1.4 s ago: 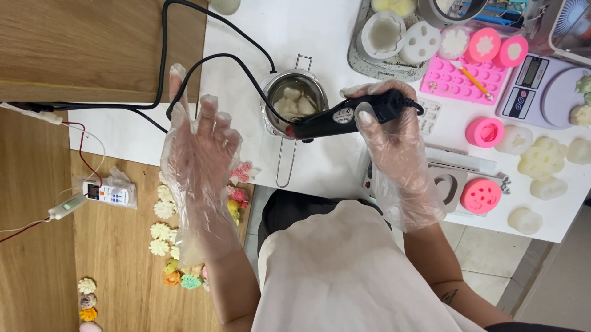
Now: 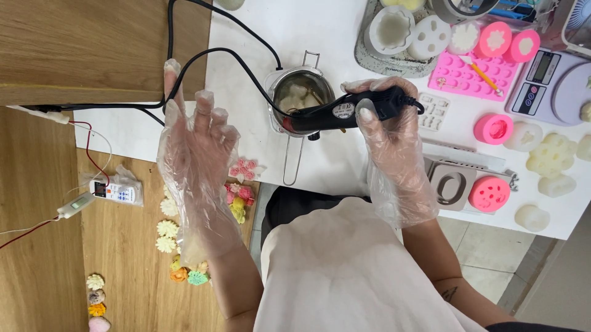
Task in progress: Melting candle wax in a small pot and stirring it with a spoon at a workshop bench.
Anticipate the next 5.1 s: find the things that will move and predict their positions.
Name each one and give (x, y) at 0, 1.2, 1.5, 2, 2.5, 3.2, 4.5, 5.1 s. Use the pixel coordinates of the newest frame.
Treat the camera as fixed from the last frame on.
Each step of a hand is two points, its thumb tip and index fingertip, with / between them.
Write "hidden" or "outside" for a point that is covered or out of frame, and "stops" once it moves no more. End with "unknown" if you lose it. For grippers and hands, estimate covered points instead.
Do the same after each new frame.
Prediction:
black heat gun with red nozzle and cord: (344, 110) (346, 101) (346, 99) (343, 95) (344, 91) (343, 92) (343, 101) (345, 93)
left hand: (166, 105)/(167, 72) (164, 114)/(161, 75) (162, 118)/(155, 75) (162, 126)/(154, 80) (164, 129)/(158, 83) (166, 126)/(154, 79) (170, 121)/(159, 77) (173, 122)/(151, 77)
right hand: (362, 109)/(377, 92) (363, 98)/(382, 77) (362, 94)/(380, 75) (360, 89)/(377, 72) (361, 84)/(379, 63) (357, 85)/(374, 65) (356, 91)/(370, 73) (360, 87)/(376, 69)

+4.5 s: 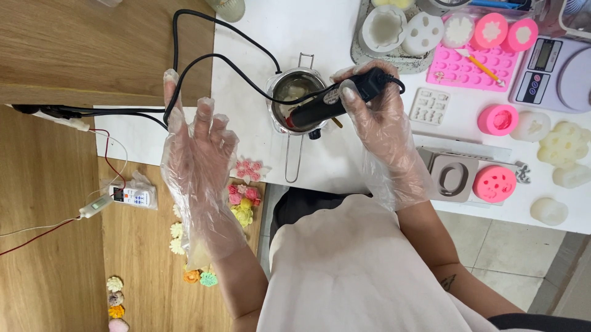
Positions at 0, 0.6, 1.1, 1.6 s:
black heat gun with red nozzle and cord: (336, 100) (337, 92) (388, 78) (424, 87)
left hand: (174, 122)/(166, 85) (176, 123)/(160, 84) (236, 134)/(246, 125) (306, 96)/(310, 4)
right hand: (348, 90)/(361, 72) (350, 85)/(365, 68) (411, 76)/(433, 61) (447, 90)/(474, 73)

